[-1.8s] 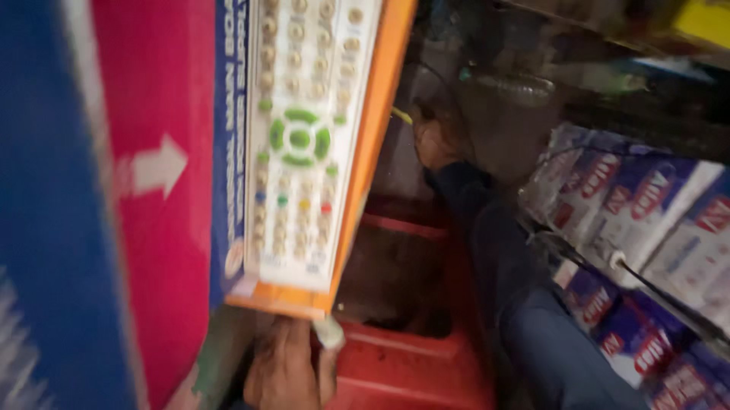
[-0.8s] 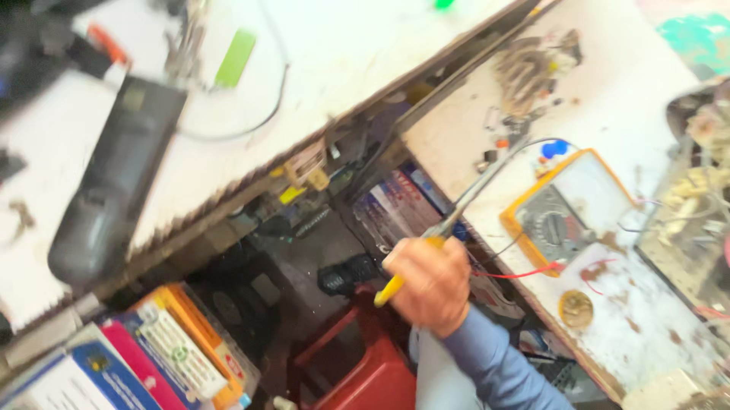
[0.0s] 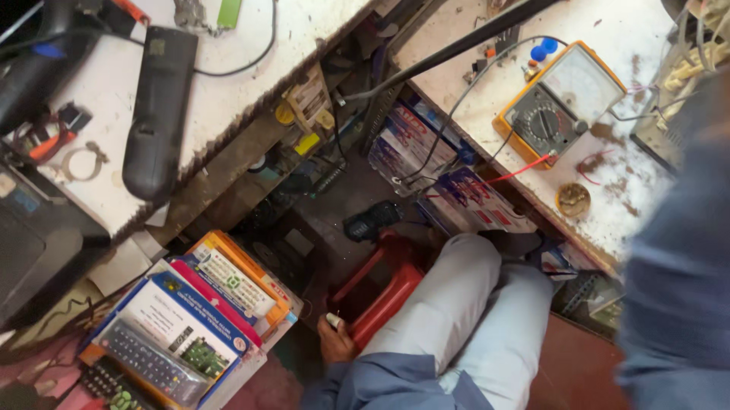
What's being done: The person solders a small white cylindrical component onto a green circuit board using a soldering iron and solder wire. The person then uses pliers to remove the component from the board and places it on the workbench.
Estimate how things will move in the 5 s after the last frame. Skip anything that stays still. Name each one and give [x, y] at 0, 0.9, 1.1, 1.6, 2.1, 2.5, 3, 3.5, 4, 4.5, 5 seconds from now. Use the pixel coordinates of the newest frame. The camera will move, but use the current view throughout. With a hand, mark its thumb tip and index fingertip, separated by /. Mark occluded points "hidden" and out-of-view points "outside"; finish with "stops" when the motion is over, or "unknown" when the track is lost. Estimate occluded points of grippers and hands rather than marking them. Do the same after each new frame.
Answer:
small white cylindrical component: [333, 320] [332, 316] [326, 317] [329, 313] [315, 277] [325, 252] [352, 251] [352, 259] [359, 254] stops
left hand: [341, 317]/[322, 307] [341, 316]/[324, 306] [336, 316]/[318, 305] [338, 313]/[321, 301] [324, 280]/[311, 267] [334, 256]/[323, 240] [360, 257]/[348, 240] [363, 267]/[349, 247] [368, 263]/[353, 242] [369, 265]/[352, 243] [370, 267]/[358, 245]

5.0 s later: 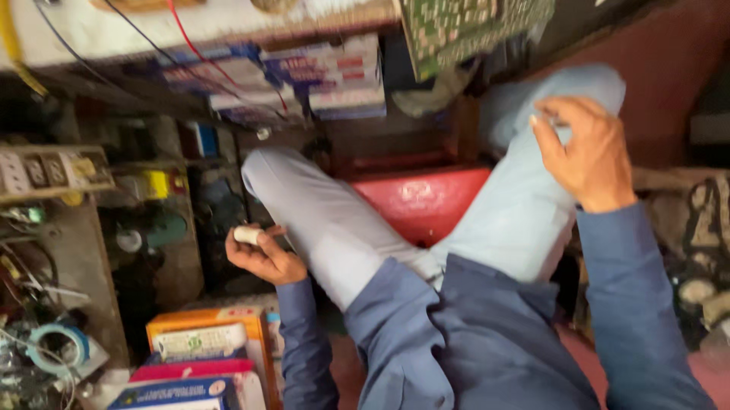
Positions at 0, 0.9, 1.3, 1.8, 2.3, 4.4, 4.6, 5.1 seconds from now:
small white cylindrical component: [248, 236] [236, 244] [237, 240] [246, 238] [394, 231] outside outside [404, 153]
blue-handled pliers: hidden hidden hidden hidden hidden hidden [582, 191] [586, 146]
left hand: [260, 237]/[234, 232] [250, 246]/[222, 240] [251, 241]/[220, 234] [261, 240]/[227, 232] [426, 217]/[403, 168] [705, 44]/outside outside [418, 177]/[395, 135]
right hand: [540, 124]/[546, 114] [519, 148]/[521, 142] [510, 152]/[512, 144] [500, 143]/[500, 137] [540, 173]/[542, 169] [537, 179]/[524, 175] [593, 188]/[585, 176] [606, 118]/[584, 105]

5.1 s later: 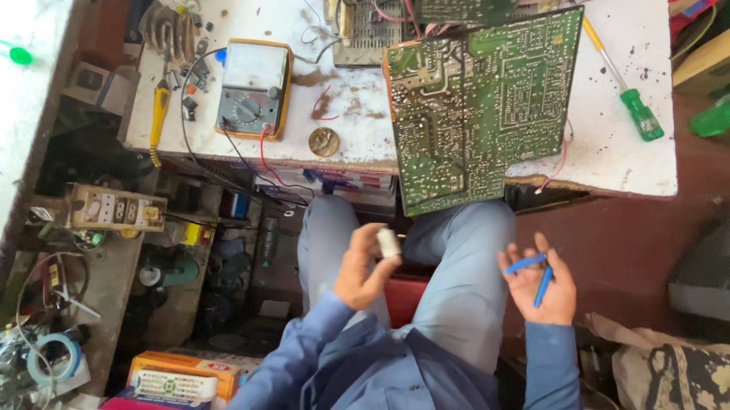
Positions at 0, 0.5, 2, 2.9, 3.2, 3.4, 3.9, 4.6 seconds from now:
yellow soldering iron: [161, 106] [161, 106] [161, 106] [187, 113] [182, 109] [146, 131] [368, 206] [422, 196]
small white cylindrical component: [388, 243] [381, 208] [392, 200] hidden hidden hidden [312, 273] hidden
blue-handled pliers: [536, 273] [477, 242] [472, 197] [529, 129] [555, 99] [575, 75] [575, 75] hidden
left hand: [395, 263]/[383, 228] [390, 229]/[373, 188] [394, 214]/[387, 181] [177, 139]/[162, 143] [171, 139]/[153, 145] [154, 162]/[140, 170] [343, 277]/[334, 262] [318, 144]/[308, 125]
right hand: [554, 255]/[540, 241] [471, 244]/[461, 219] [462, 194]/[456, 182] unknown

